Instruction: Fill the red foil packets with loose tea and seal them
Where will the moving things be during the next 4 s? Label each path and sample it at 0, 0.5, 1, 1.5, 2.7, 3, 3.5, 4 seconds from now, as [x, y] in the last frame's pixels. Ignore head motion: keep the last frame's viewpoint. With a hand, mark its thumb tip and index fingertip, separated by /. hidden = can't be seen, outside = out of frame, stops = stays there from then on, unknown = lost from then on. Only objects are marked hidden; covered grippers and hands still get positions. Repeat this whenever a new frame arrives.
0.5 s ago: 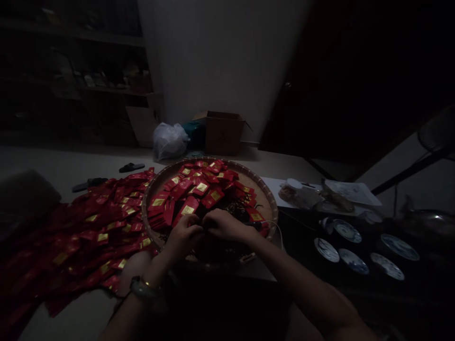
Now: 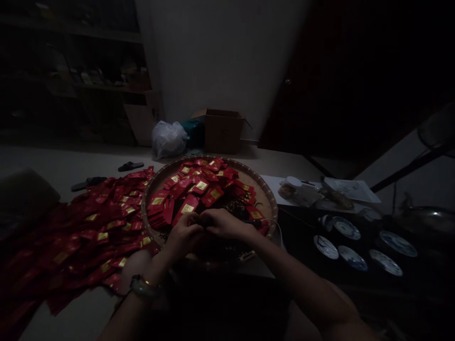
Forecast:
red foil tea packet: [201, 231] [201, 234] [201, 234] [199, 238] [206, 240] [209, 241] [208, 236] [205, 232]
black handheld heat sealer: [252, 224] [252, 224] [252, 224] [252, 224] [252, 224] [252, 224] [252, 224] [243, 224]
left hand: [201, 230]/[202, 230] [200, 234]/[201, 234] [200, 236]/[202, 234] [199, 240]/[202, 240] [203, 235]/[205, 232] [205, 231]/[207, 229] [218, 231]/[217, 226] [216, 232]/[213, 226]
right hand: [207, 229]/[199, 225] [206, 246]/[206, 240] [211, 239]/[210, 241] [218, 219]/[213, 211] [213, 233]/[209, 223] [211, 230]/[210, 230] [207, 217]/[208, 220] [243, 234]/[236, 220]

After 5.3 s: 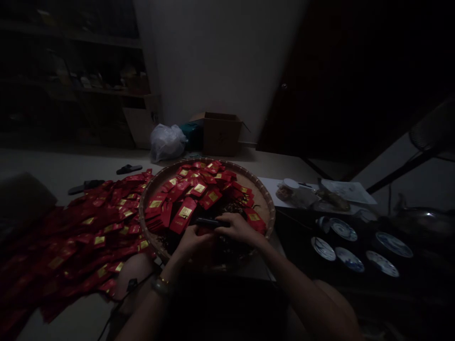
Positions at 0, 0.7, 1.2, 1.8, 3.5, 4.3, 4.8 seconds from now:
red foil tea packet: [205, 239] [205, 243] [206, 243] [202, 239] [213, 212] hidden hidden
black handheld heat sealer: [216, 224] [219, 226] [219, 227] [241, 218] [240, 227] stops
left hand: [216, 234]/[213, 229] [208, 223]/[209, 221] [207, 224]/[208, 223] [205, 222]/[206, 223] [185, 225]/[187, 218] [179, 225]/[179, 222] [179, 221]/[179, 216]
right hand: [216, 230]/[213, 221] [218, 233]/[214, 225] [212, 233]/[210, 228] [233, 220]/[234, 213] [212, 203]/[208, 200] [198, 223]/[199, 208] unknown

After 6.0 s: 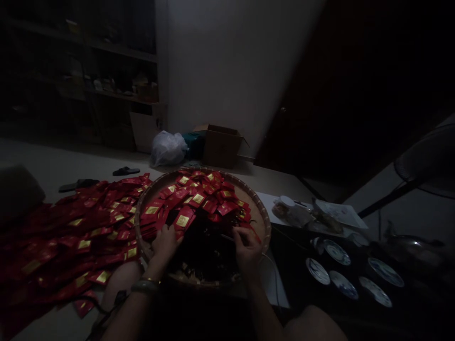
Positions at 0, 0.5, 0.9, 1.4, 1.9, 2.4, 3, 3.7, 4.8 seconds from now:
red foil tea packet: [183, 222] [183, 221] [186, 226] [185, 224] [196, 232] [201, 238] [206, 242] [211, 236] [211, 249]
right hand: [234, 230]/[232, 231] [239, 207]/[242, 198] [194, 232]/[195, 219] [190, 232]/[190, 219] [201, 236]/[205, 217] [206, 234]/[198, 223] [212, 232]/[209, 241] [212, 240]/[209, 248] [215, 239]/[209, 247]

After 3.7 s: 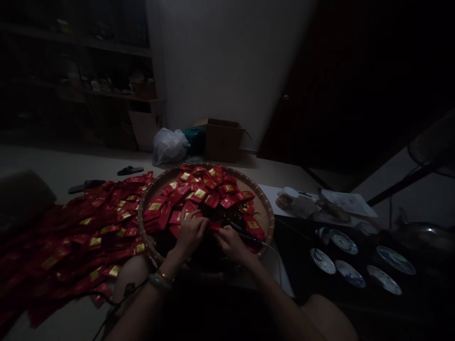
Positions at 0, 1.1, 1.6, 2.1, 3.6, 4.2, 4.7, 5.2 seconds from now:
red foil tea packet: [213, 230] [213, 243] [209, 243] [204, 248] [192, 240] [198, 234] [199, 236] [198, 239]
left hand: [205, 220]/[208, 223] [214, 247]/[214, 236] [196, 246]/[203, 233] [202, 250]/[210, 238] [191, 246]/[191, 231] [203, 234]/[196, 221] [202, 238]/[196, 221] [202, 242]/[195, 222]

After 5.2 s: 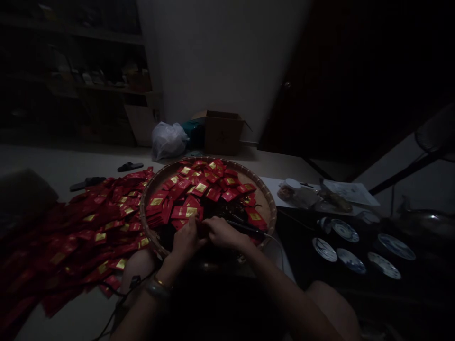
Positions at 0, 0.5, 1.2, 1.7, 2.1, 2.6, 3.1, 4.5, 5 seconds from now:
red foil tea packet: [201, 232] [199, 237] [200, 227] [200, 237] [203, 243] [205, 241] [205, 239] [202, 236] [200, 238]
left hand: [205, 235]/[197, 216] [200, 247]/[201, 238] [211, 242]/[210, 229] [203, 241]/[204, 230] [197, 235]/[200, 233] [209, 225]/[209, 223] [202, 229]/[205, 217] [204, 234]/[210, 234] [204, 232]/[206, 233]
right hand: [210, 231]/[201, 231] [198, 240]/[201, 243] [205, 227]/[203, 227] [203, 241]/[200, 233] [207, 232]/[202, 229] [207, 220]/[208, 222] [206, 226]/[204, 223] [209, 217]/[208, 212] [226, 217]/[219, 213]

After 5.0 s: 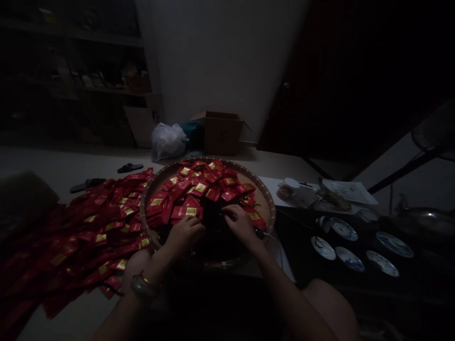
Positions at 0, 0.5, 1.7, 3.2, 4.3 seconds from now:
black handheld heat sealer: [256, 233] [256, 233] [256, 233] [234, 216] [217, 223]
red foil tea packet: [199, 238] [202, 239] [203, 237] [208, 233] [207, 237]
left hand: [203, 232]/[205, 232] [203, 233]/[206, 236] [201, 228]/[203, 229] [218, 236]/[214, 231] [218, 237]/[216, 231]
right hand: [225, 216]/[219, 212] [208, 238]/[209, 231] [211, 230]/[208, 223] [229, 226]/[226, 211] [217, 230]/[211, 222]

